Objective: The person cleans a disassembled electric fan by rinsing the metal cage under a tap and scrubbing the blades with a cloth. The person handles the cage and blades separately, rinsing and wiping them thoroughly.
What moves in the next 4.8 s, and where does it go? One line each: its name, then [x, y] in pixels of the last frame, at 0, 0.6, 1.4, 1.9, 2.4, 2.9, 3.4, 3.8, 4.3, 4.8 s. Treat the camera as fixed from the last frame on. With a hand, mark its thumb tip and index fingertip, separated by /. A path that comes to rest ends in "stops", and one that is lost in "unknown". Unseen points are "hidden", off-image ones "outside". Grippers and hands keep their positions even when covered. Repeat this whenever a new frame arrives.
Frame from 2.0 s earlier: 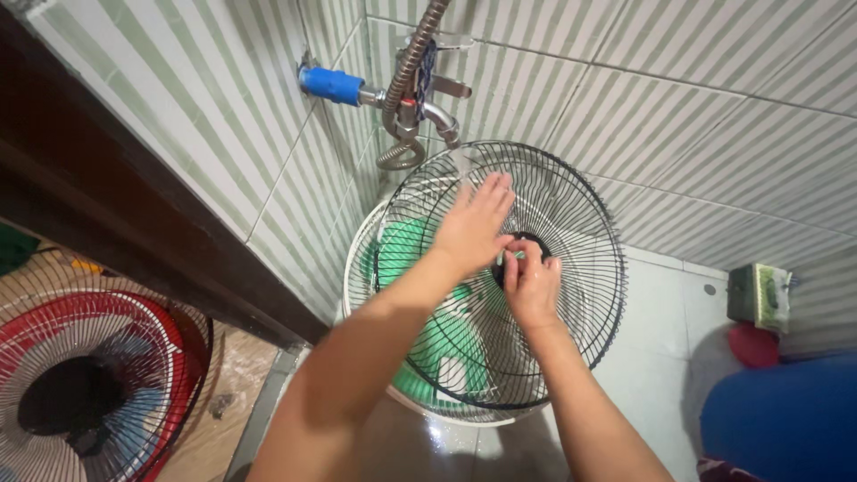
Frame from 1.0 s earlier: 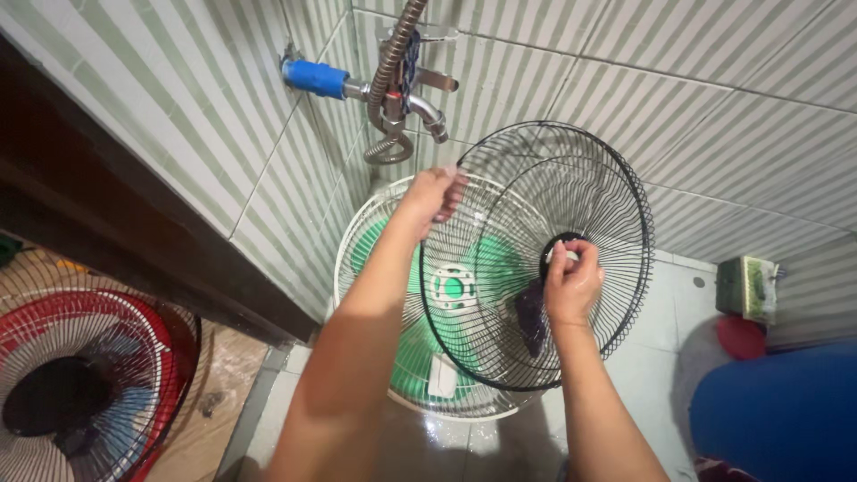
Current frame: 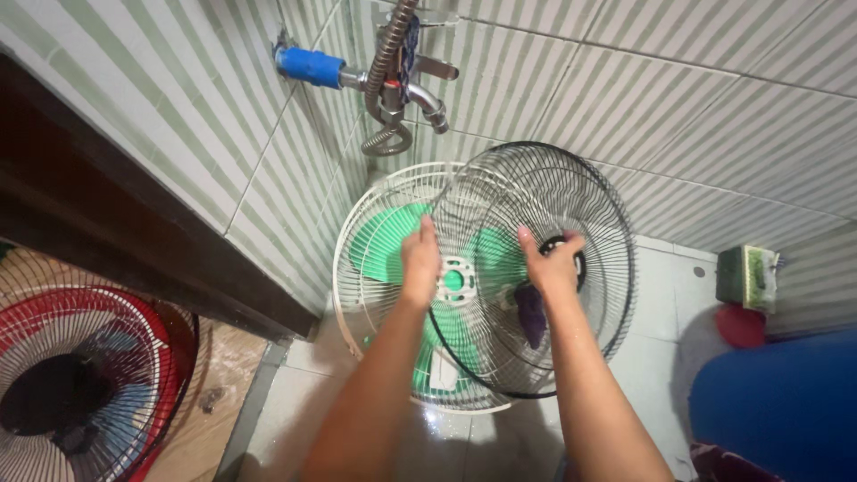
black wire fan cage: [538, 268] [559, 250] [546, 234] [498, 233] [500, 241] [540, 250] [485, 270] [502, 262] [530, 241] [565, 235]
left hand: [426, 219]/[438, 246] [463, 157]/[453, 172] [425, 161]/[428, 189] [469, 231]/[463, 181] [485, 212]/[469, 160] [448, 190]/[413, 170] [475, 191]/[446, 158] [464, 181]/[440, 156] [387, 204]/[404, 232] [428, 194]/[439, 203]
right hand: [521, 237]/[572, 236] [522, 236]/[585, 226] [511, 238]/[564, 212] [483, 224]/[493, 197] [500, 211]/[513, 200] [498, 236]/[549, 218] [456, 290]/[476, 247] [463, 283]/[489, 248] [502, 233]/[539, 218] [519, 225]/[581, 207]

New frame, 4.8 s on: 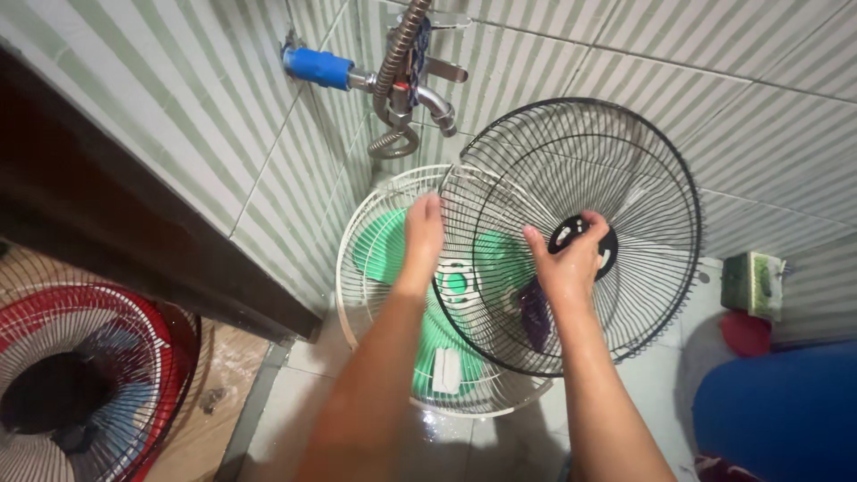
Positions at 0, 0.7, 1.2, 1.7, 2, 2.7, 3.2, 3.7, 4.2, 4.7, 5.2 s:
black wire fan cage: [573, 241] [561, 238] [553, 234] [525, 263] [539, 258] [572, 249] [468, 294] [474, 282] [477, 277] [481, 273] [505, 283]
left hand: [434, 197]/[445, 205] [471, 137]/[474, 158] [443, 159]/[430, 158] [469, 166]/[447, 154] [397, 192]/[412, 203] [415, 240]/[425, 249] [361, 243]/[360, 256] [373, 247]/[372, 257] [375, 241]/[388, 247] [372, 239]/[388, 242] [407, 232]/[402, 213]
right hand: [527, 230]/[590, 214] [528, 241]/[583, 222] [506, 256]/[559, 218] [490, 282]/[522, 232] [541, 244]/[565, 221] [619, 229]/[572, 225] [622, 249]/[610, 251] [473, 184]/[460, 186] [436, 276]/[459, 242] [447, 183]/[464, 178] [413, 164]/[411, 166]

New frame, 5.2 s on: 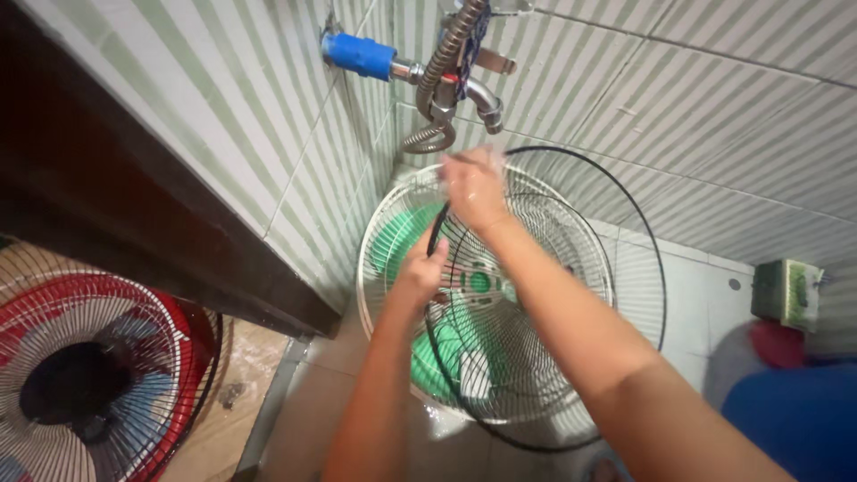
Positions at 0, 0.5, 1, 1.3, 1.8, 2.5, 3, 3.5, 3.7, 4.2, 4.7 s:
black wire fan cage: [542, 295] [553, 274] [546, 288] [533, 273] [508, 283] [541, 296] [574, 281] [540, 311] [575, 290] [565, 293] [520, 308]
left hand: [441, 237]/[435, 215] [462, 262]/[467, 240] [448, 271]/[463, 244] [428, 288]/[443, 236] [412, 303]/[420, 286] [420, 277]/[410, 257] [518, 276]/[509, 219] [539, 196]/[530, 144] [514, 270]/[521, 223] [521, 268]/[517, 218] [508, 166]/[514, 174]
right hand: [450, 165]/[447, 166] [425, 217]/[436, 220] [434, 198]/[445, 201] [425, 185]/[434, 183] [487, 189]/[472, 198] [488, 292]/[528, 240] [537, 273]/[531, 226] [525, 289]/[532, 235] [532, 278]/[561, 226] [527, 265]/[554, 226] [489, 334]/[510, 257]

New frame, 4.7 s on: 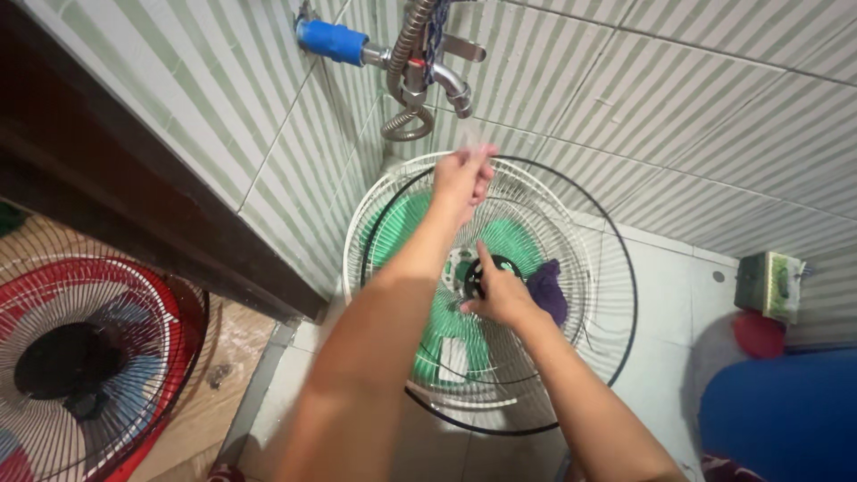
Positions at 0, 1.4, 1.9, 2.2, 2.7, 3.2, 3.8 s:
black wire fan cage: [495, 288] [532, 288] [523, 283] [536, 275] [535, 280] [531, 278] [511, 290]
left hand: [482, 150]/[489, 159] [434, 263]/[436, 212] [418, 273]/[417, 204] [442, 255]/[448, 228] [425, 273]/[442, 233] [415, 272]/[440, 234] [405, 294]/[415, 252]
right hand: [465, 313]/[486, 239] [443, 170]/[435, 164] [464, 138]/[470, 146] [410, 206]/[425, 207] [420, 175]/[434, 183] [471, 138]/[479, 144] [446, 144]/[433, 156]

